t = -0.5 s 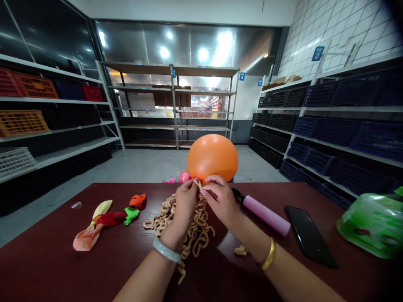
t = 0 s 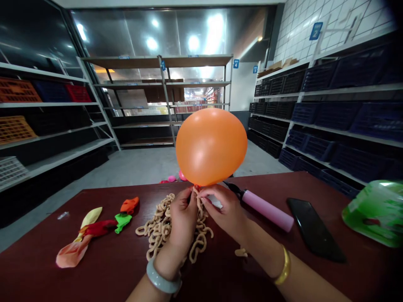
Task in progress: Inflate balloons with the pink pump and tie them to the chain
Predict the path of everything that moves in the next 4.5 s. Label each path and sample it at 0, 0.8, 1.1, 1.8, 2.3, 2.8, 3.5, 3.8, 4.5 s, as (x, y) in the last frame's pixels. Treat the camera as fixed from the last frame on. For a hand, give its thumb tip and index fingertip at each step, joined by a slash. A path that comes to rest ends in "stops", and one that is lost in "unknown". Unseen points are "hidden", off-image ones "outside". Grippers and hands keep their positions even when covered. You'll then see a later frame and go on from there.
inflated orange balloon: (211, 147) (196, 159) (199, 157) (191, 153) (210, 161) (198, 162) (197, 157) (194, 164) (195, 165)
left hand: (198, 190)/(202, 189) (203, 193)/(207, 193) (203, 192)/(207, 192) (208, 195)/(211, 195) (205, 193)/(208, 192) (205, 197)/(208, 197) (203, 194)/(207, 192) (204, 195)/(208, 195) (215, 198)/(218, 204)
right hand: (204, 199)/(199, 198) (208, 190)/(208, 193) (209, 190)/(207, 191) (210, 189)/(211, 192) (209, 194)/(205, 196) (207, 194)/(207, 194) (215, 184)/(211, 190) (208, 189)/(209, 192) (224, 177)/(225, 181)

